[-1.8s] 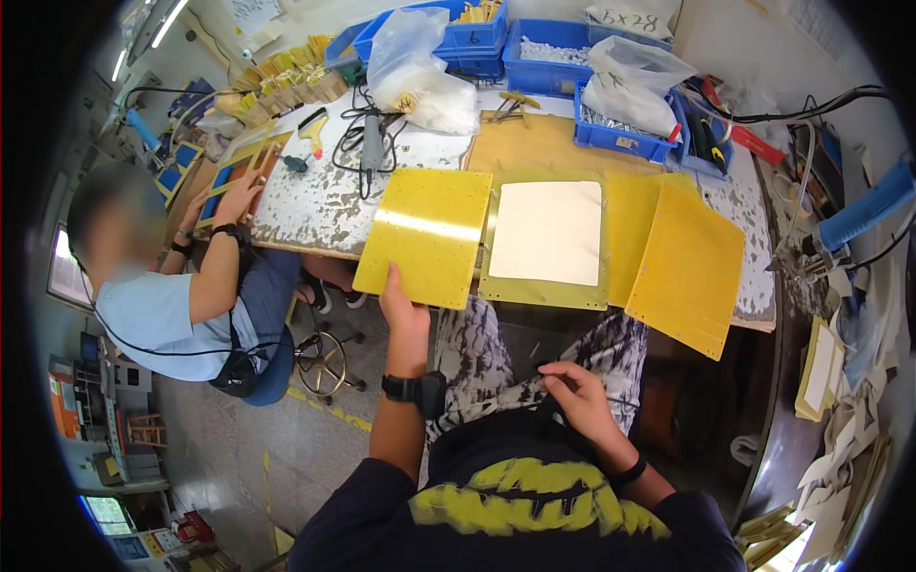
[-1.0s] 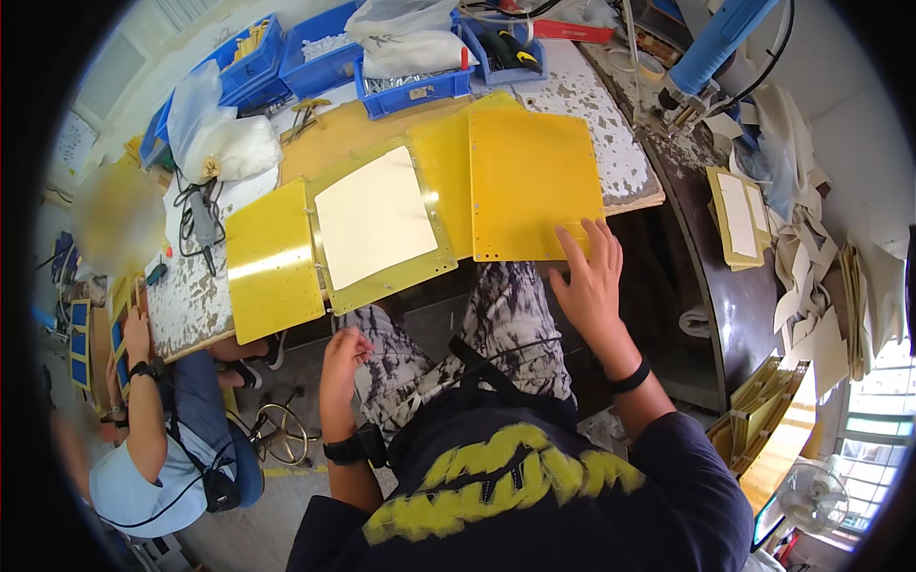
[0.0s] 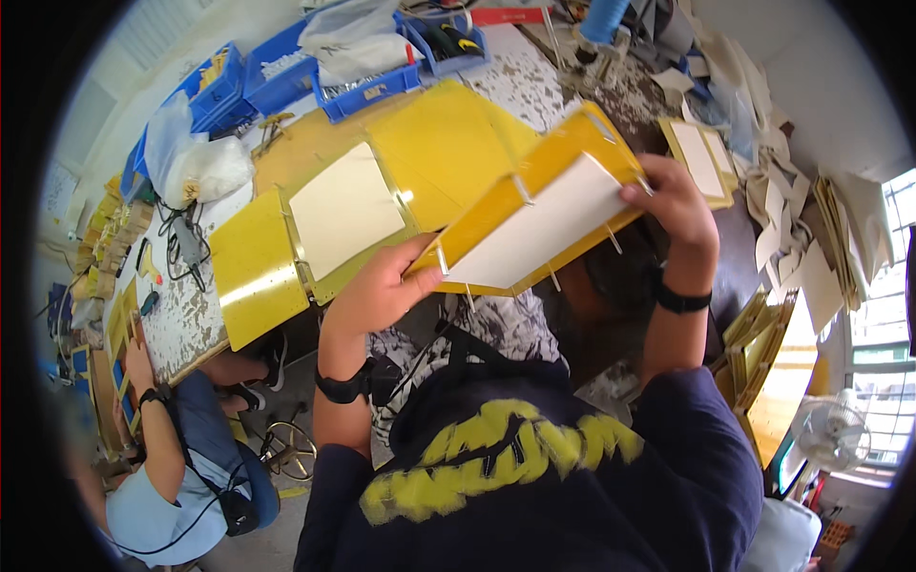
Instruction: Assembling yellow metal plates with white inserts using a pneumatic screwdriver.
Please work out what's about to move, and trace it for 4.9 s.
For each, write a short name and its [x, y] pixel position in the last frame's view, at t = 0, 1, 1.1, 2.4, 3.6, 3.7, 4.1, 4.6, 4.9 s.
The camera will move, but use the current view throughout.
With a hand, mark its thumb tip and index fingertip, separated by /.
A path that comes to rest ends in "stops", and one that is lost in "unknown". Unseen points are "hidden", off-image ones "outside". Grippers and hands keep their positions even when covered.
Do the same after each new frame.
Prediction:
orange-yellow pinned plate with white insert: [537, 217] [269, 250] [274, 250] [487, 173] [462, 169] stops
stack of plain yellow plates: [444, 150] [444, 150] [447, 154] [671, 183] [670, 189] [667, 193] [559, 233] [502, 254] [492, 258]
left hand: [441, 276]/[448, 240] [255, 342]/[256, 317] [258, 341]/[259, 316] [456, 215]/[463, 208] [476, 287]/[491, 274] [481, 281]/[488, 259] [464, 277]/[459, 268] [448, 300]/[429, 273] [450, 298]/[429, 272]
right hand: [619, 192]/[619, 185] [514, 206]/[501, 222] [511, 204]/[499, 221] [715, 260]/[704, 244] [712, 264]/[705, 251] [716, 269]/[706, 256] [629, 272]/[616, 269] [565, 283]/[568, 256] [560, 291]/[566, 251]

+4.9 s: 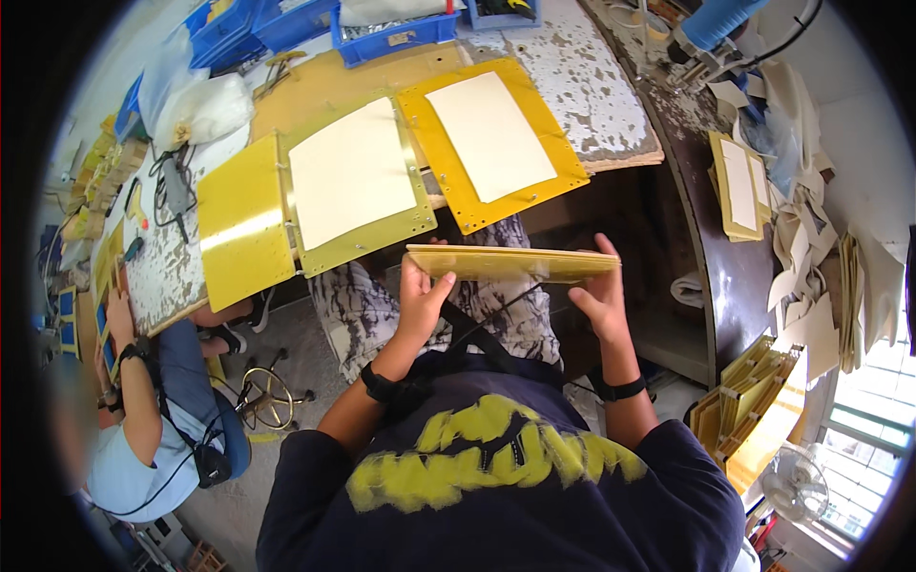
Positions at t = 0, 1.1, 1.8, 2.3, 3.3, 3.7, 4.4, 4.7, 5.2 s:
orange-yellow pinned plate with white insert: [491, 137] [491, 137] [491, 137] [491, 137] [475, 124] [479, 131] stops
stack of plain yellow plates: [512, 263] [646, 217] [630, 129] [599, 111] stops
left hand: [451, 275]/[432, 243] [418, 278]/[420, 235] [245, 293]/[251, 289] [274, 270]/[294, 271] [348, 248]/[362, 245] [340, 293]/[346, 284] [168, 295]/[188, 259] [293, 338]/[306, 322] [318, 331]/[324, 317]
right hand: [573, 292]/[586, 247] [690, 271]/[689, 257] [659, 179]/[658, 173] [564, 202]/[538, 213] [495, 197]/[482, 212] [525, 260]/[523, 255] [545, 397]/[532, 399] [558, 425]/[549, 431] [566, 384]/[564, 381]

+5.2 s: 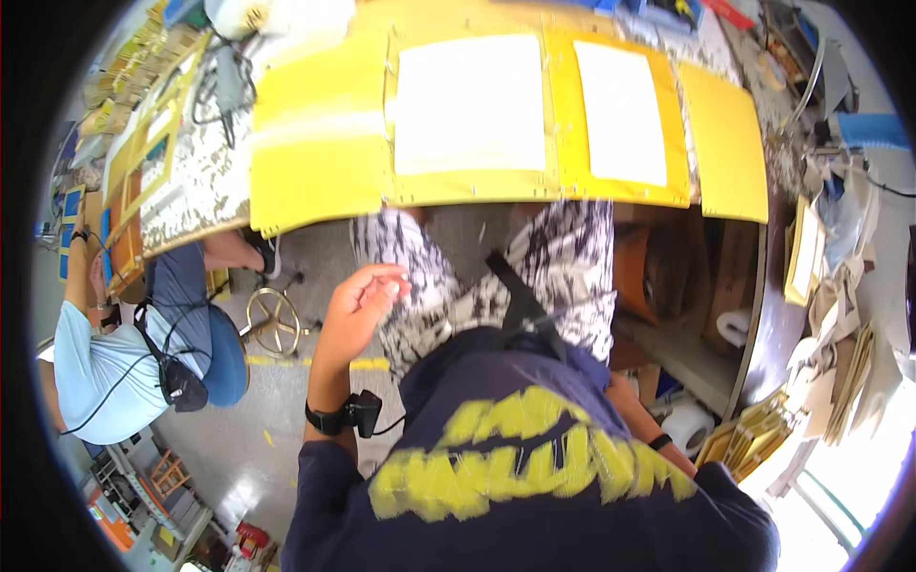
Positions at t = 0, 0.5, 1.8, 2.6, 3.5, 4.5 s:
left hand: [390, 287]/[399, 272] outside outside outside outside outside/[359, 18]
right hand: [601, 382]/[598, 378] [594, 300]/[594, 295] [582, 297]/[587, 286] [582, 296]/[582, 284] [577, 299]/[574, 289] [597, 237]/[602, 218]

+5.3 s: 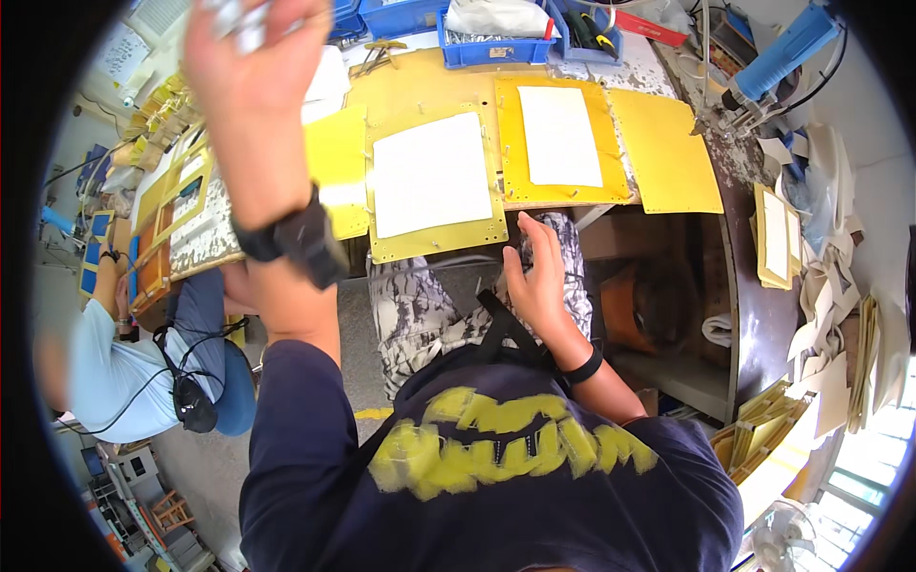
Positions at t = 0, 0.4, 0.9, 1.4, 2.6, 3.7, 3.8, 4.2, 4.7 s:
olive-yellow pinned plate with white insert: [431, 176] [431, 180] [431, 180] [441, 154] stops
handful of white plastic spacers: [239, 20] [330, 297] [406, 296] [426, 301] [449, 267] [457, 277] [462, 272] [497, 246] [484, 235]
left hand: outside [305, 237]/[326, 263] [398, 247]/[409, 269] [420, 254]/[430, 277] [446, 227]/[452, 246] [454, 233]/[461, 254] [454, 225]/[463, 248] [509, 230]/[510, 239] [500, 221]/[499, 221]
right hand: [510, 250]/[521, 220] [495, 252]/[500, 227] [485, 255]/[499, 234] [488, 224]/[504, 216] [489, 181]/[494, 184] [505, 190]/[503, 185] [511, 203]/[510, 188] [522, 232]/[498, 235] [514, 223]/[482, 222]

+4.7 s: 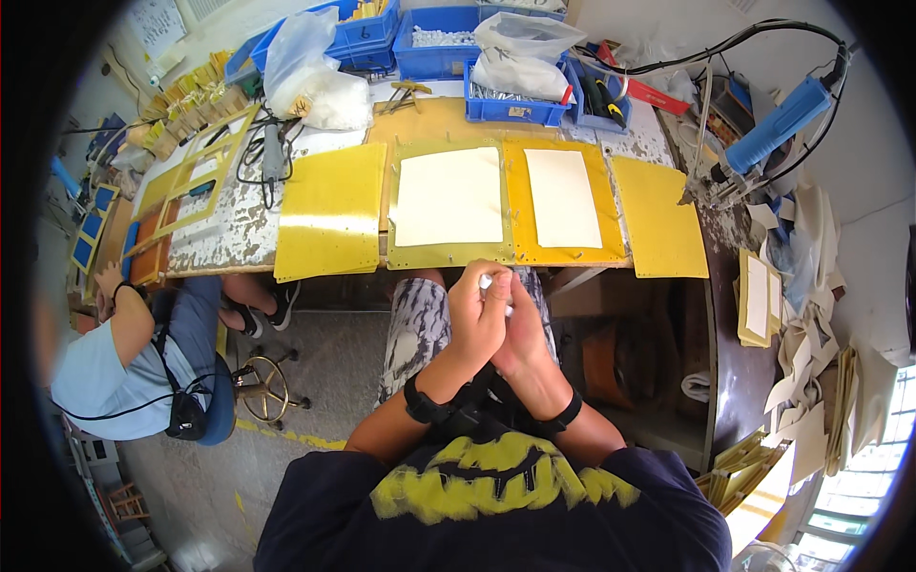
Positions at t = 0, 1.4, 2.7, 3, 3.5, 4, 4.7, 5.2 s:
handful of white plastic spacers: [491, 286] [398, 320] hidden hidden hidden hidden hidden hidden
left hand: [507, 274]/[506, 274] [379, 276]/[400, 283] [415, 129]/[395, 146] [409, 131]/[390, 147] [408, 124]/[390, 148] [409, 136]/[394, 149] [439, 128]/[427, 129] [435, 126]/[426, 126]
right hand: [516, 276]/[487, 272] [552, 262]/[535, 258] [448, 132]/[456, 129] [443, 142]/[450, 138] [490, 98]/[492, 105] [511, 120]/[507, 116] [504, 138]/[504, 133] [506, 136]/[516, 145]

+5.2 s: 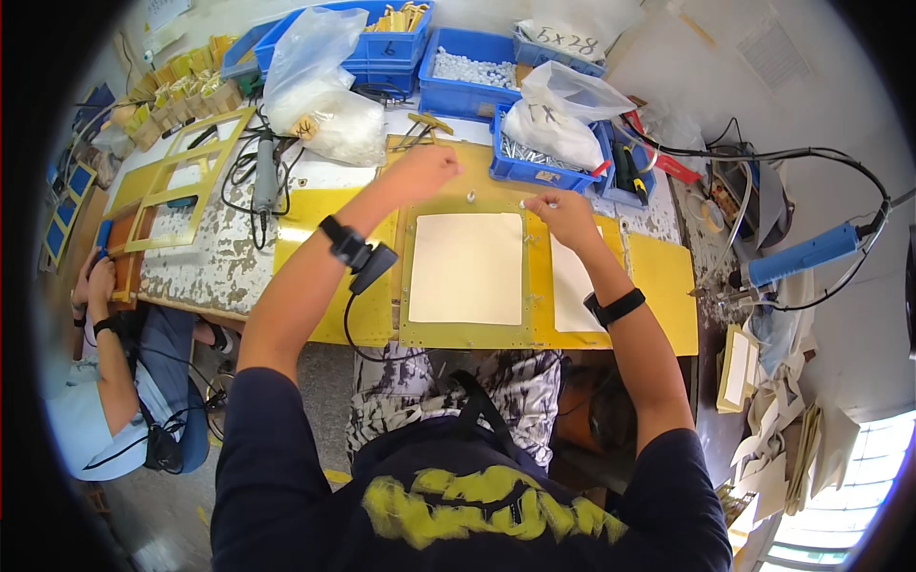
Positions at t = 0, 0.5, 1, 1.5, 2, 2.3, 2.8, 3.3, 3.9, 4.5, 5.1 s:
handful of white plastic spacers: hidden hidden hidden hidden hidden hidden hidden hidden [318, 297] [441, 345] [430, 363]
small bunch of white plastic spacers: hidden hidden hidden hidden hidden hidden hidden hidden [602, 313] [527, 375] [562, 356]
left hand: [454, 178]/[441, 175] [417, 218]/[404, 223] [411, 218]/[397, 222] [393, 221]/[387, 225] [400, 233]/[395, 228] [400, 257]/[397, 257] [399, 283]/[394, 282] [400, 283]/[395, 282] [302, 264]/[312, 258] [424, 308]/[448, 316] [413, 330]/[436, 346]
right hand: [528, 202]/[536, 210] [517, 244]/[532, 232] [517, 241]/[523, 228] [519, 239]/[524, 226] [525, 233]/[535, 222] [528, 287]/[542, 276] [511, 301]/[531, 290] [515, 299]/[532, 286] [623, 291]/[604, 274] [542, 344]/[532, 326] [542, 343]/[548, 332]

